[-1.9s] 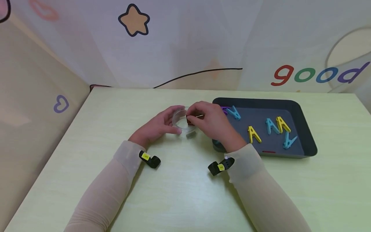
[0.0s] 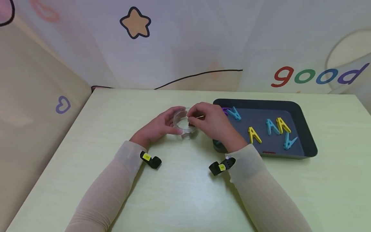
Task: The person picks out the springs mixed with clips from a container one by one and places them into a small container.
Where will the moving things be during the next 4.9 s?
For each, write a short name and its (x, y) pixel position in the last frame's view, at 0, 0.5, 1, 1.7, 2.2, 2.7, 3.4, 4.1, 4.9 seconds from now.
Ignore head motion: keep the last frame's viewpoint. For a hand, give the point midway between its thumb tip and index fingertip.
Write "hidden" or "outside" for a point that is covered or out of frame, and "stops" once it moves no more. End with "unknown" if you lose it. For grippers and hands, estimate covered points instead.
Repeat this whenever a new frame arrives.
right hand: (190, 118) (192, 115) (198, 110) (215, 103) (216, 106) (216, 110) (215, 113) (215, 113) (217, 117)

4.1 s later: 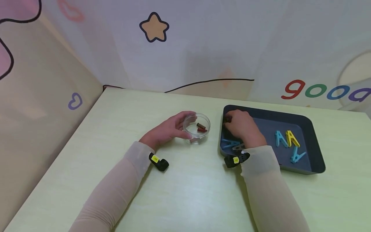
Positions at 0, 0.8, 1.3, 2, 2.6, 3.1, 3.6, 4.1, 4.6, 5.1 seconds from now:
brown coil spring: (226, 121) (227, 121) (227, 118) (224, 115) (217, 113) (215, 112) (212, 112) (209, 113) (205, 116) (202, 118)
right hand: (224, 120) (227, 124) (227, 118) (225, 113) (217, 111) (216, 110) (213, 111) (210, 112) (206, 114) (204, 116)

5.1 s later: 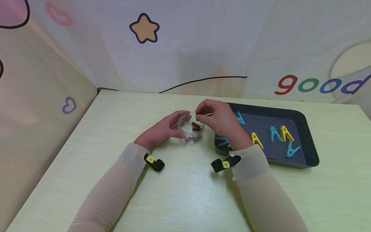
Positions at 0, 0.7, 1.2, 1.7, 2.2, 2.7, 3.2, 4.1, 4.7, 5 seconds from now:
brown coil spring: (197, 117) (192, 122) (189, 126) stops
right hand: (198, 115) (194, 117) (194, 118) (194, 118) (196, 117) (197, 115) (203, 119) (219, 130) (224, 140) (225, 143)

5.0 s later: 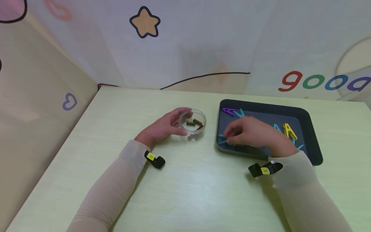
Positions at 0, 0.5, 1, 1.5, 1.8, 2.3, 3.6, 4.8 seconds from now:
right hand: (225, 139) (228, 145) (229, 146) (231, 145) (233, 145) (236, 145) (242, 148) (256, 149)

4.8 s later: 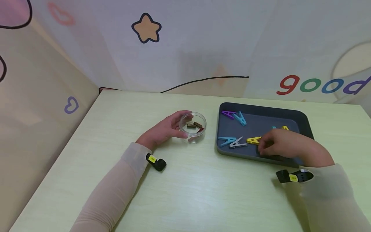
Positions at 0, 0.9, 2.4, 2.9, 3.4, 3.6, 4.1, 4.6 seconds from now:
dark red coil spring: hidden hidden (271, 152) (271, 140) (270, 130) (268, 127) (262, 122) (251, 117)
right hand: (256, 151) (262, 154) (267, 151) (265, 138) (264, 128) (263, 126) (258, 119) (249, 114)

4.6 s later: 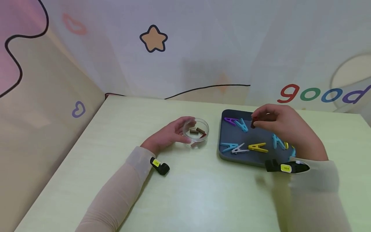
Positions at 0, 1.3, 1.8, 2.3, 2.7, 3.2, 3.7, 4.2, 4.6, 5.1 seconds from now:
dark red coil spring: (253, 123) (239, 119) (233, 117) (225, 117) (215, 121) (213, 119) (207, 123) (202, 125) (200, 128) (199, 129)
right hand: (250, 120) (238, 116) (231, 115) (226, 115) (216, 118) (214, 116) (208, 120) (203, 123) (201, 126) (200, 127)

